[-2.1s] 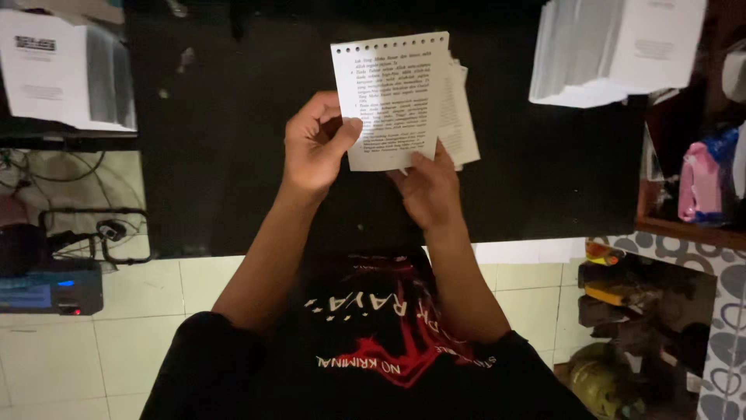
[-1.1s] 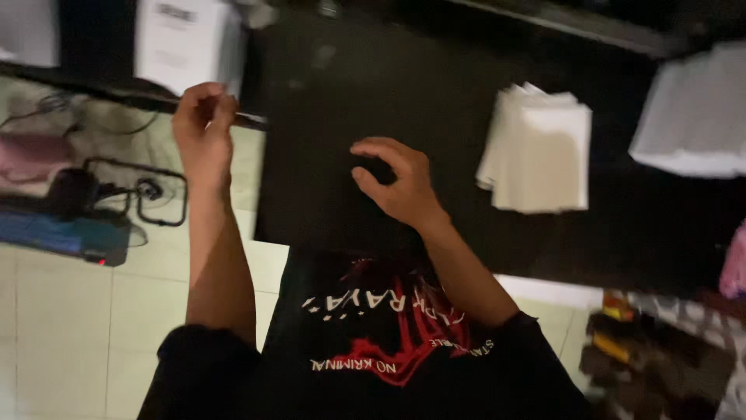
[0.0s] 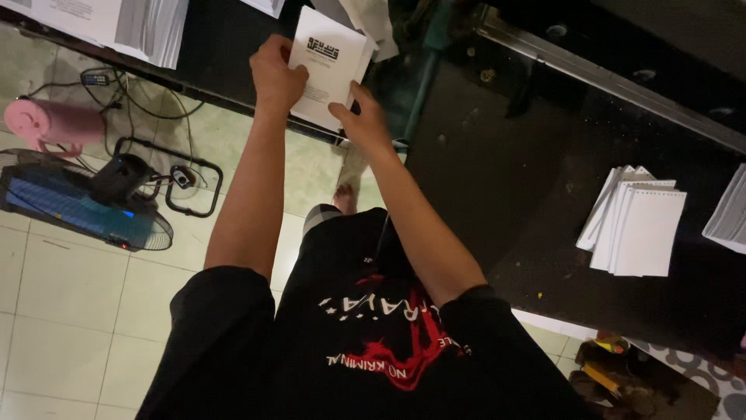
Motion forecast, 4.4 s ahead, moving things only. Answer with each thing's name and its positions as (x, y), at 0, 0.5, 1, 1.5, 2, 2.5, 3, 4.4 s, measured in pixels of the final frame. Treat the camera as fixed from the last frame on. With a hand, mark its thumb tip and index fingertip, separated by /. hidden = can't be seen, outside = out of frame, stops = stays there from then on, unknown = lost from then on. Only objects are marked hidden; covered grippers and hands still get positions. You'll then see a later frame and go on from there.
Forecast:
page bundle with black logo cover: (324, 70) (373, 101) (526, 199) (525, 181) (542, 146) (542, 93) (545, 96) (631, 180)
left hand: (301, 64)/(296, 53) (346, 120)/(357, 96) (544, 211)/(548, 193) (552, 211)/(546, 204) (552, 168)/(533, 150) (515, 152)/(501, 141) (522, 159)/(505, 145) (637, 200)/(648, 190)
right hand: (332, 103)/(339, 84) (406, 137)/(448, 90) (530, 215)/(541, 202) (546, 222)/(571, 202) (568, 198)/(588, 172) (566, 136)/(587, 114) (570, 132)/(588, 108) (652, 235)/(675, 209)

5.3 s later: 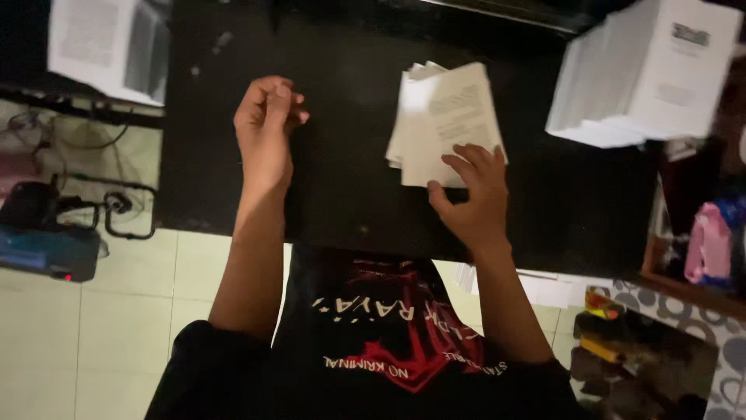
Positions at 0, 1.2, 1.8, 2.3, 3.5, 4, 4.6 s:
page bundle with black logo cover: (455, 123) (473, 124) stops
page bundle with heading and dense Arabic text: (91, 35) (88, 33) (74, 27) (215, 54) (308, 59) (312, 37) (318, 11)
left hand: (283, 89)/(290, 90) (74, 32)/(78, 25) (44, 40)/(37, 31) (164, 71)/(159, 44) (297, 93)/(293, 66) (297, 60)/(288, 44) (234, 68)/(219, 52)
right hand: (430, 183)/(441, 161) (68, 57)/(90, 50) (85, 48)/(120, 28) (234, 95)/(245, 51) (329, 111)/(356, 70) (335, 89)/(357, 60) (341, 47)/(356, 19)

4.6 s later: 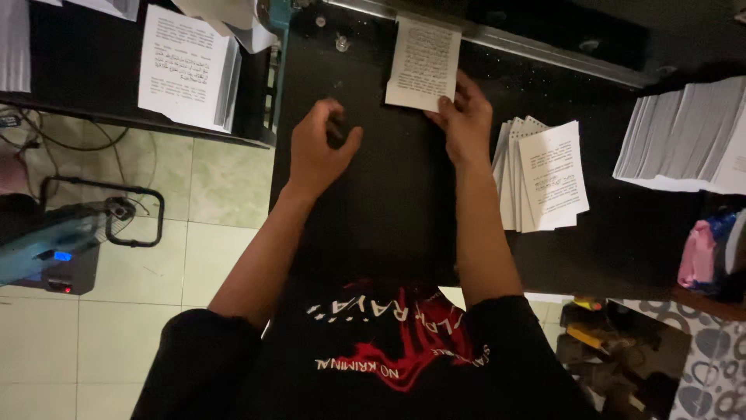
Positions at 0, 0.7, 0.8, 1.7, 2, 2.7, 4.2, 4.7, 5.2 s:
page bundle with heading and dense Arabic text: (423, 64) (423, 64) (425, 64) (485, 133) (556, 152) (559, 175) stops
left hand: (359, 129)/(344, 112) (361, 132)/(348, 119) (362, 132)/(348, 117) (478, 160)/(480, 143) (538, 179)/(535, 162) (320, 162)/(313, 156) (144, 72)/(140, 65) (139, 77)/(139, 68) (128, 77)/(128, 69)
right hand: (441, 99)/(455, 71) (441, 98)/(455, 70) (441, 97)/(457, 69) (512, 185)/(533, 154) (603, 206)/(598, 184) (477, 231)/(480, 210) (173, 113)/(204, 80) (185, 106)/(224, 73) (312, 158)/(323, 119)

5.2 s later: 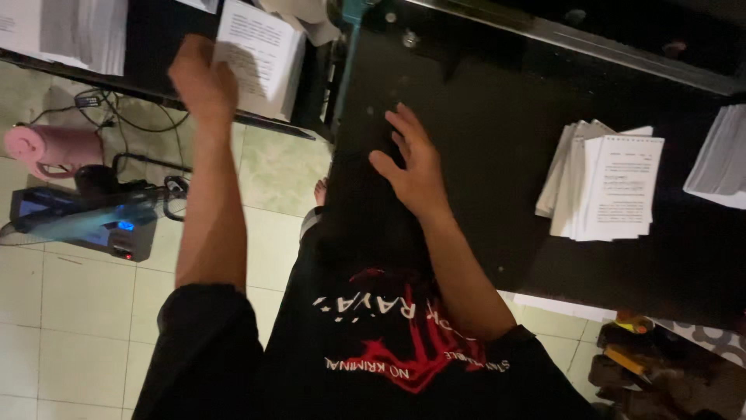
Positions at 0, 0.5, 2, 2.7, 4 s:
page bundle with mixed Latin and Arabic text: (254, 52) (429, 100) (501, 136) (479, 81) (484, 63)
left hand: (211, 69)/(212, 61) (397, 121)/(397, 104) (487, 153)/(488, 142) (416, 119)/(402, 112) (439, 138)/(417, 128)
right hand: (375, 152)/(387, 115) (481, 166)/(524, 114) (505, 172)/(536, 147) (497, 128)/(520, 101) (499, 100)/(519, 70)

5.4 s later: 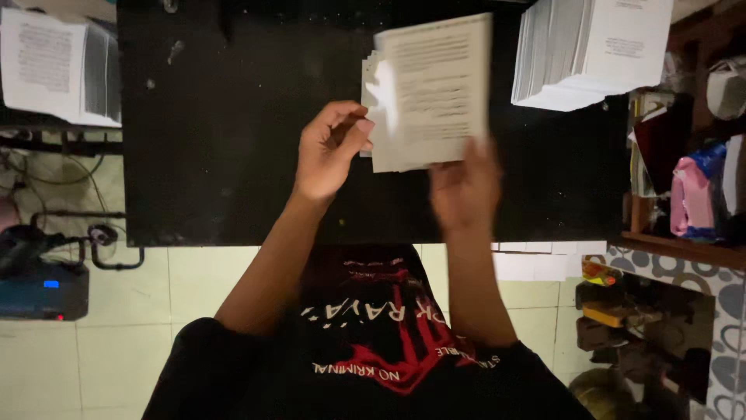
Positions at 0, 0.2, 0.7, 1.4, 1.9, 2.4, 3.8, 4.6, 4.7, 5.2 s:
page bundle with mixed Latin and Arabic text: (436, 91) (475, 79) (437, 107) stops
page bundle with full Arabic text: (42, 64) (42, 64) (42, 64) (44, 69) (43, 66) (44, 65) (77, 91) outside outside (104, 81)
thin page bundle with sparse text: hidden hidden hidden hidden hidden hidden (126, 70) (35, 61) (41, 50) (47, 66)
left hand: (365, 124)/(364, 113) (327, 122)/(331, 118) (98, 130)/(91, 124) (17, 73)/(13, 66) (25, 71)/(18, 68) outside (37, 92)/(49, 64) outside outside (28, 91)/(23, 66)
right hand: (464, 141)/(468, 115) (455, 151)/(462, 125) (248, 177)/(239, 149) outside/(19, 80) (2, 104)/(31, 82) (27, 114)/(65, 81) (60, 72)/(67, 73) (22, 56)/(50, 45) (35, 56)/(76, 40) (59, 88)/(56, 36)

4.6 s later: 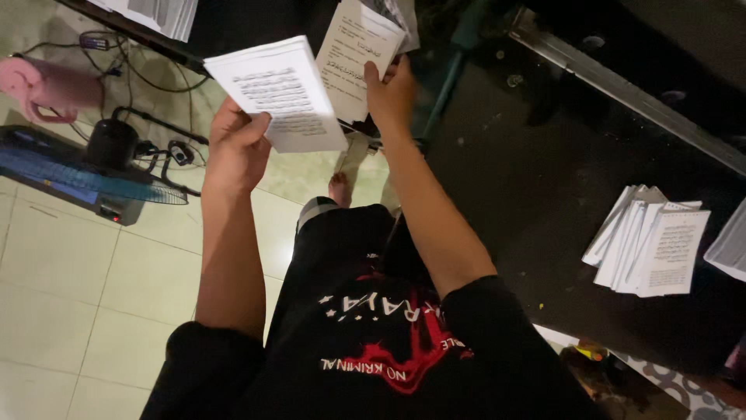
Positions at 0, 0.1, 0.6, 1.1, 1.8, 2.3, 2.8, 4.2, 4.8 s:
page bundle with full Arabic text: (280, 96) (298, 98) (521, 172) (556, 207) (542, 207) (621, 203) (592, 139) (593, 119) (662, 203)
left hand: (268, 118)/(263, 86) (284, 112)/(284, 79) (471, 169)/(476, 146) (522, 209)/(535, 190) (526, 207)/(523, 198) (585, 216)/(593, 203) (491, 154)/(476, 137) (507, 167)/(476, 132) (501, 159)/(476, 133)
right hand: (369, 64)/(383, 55) (377, 67)/(402, 57) (492, 174)/(537, 146) (518, 216)/(544, 196) (523, 212)/(528, 201) (588, 237)/(614, 211) (578, 178)/(597, 158) (586, 156)/(608, 134) (663, 238)/(659, 220)

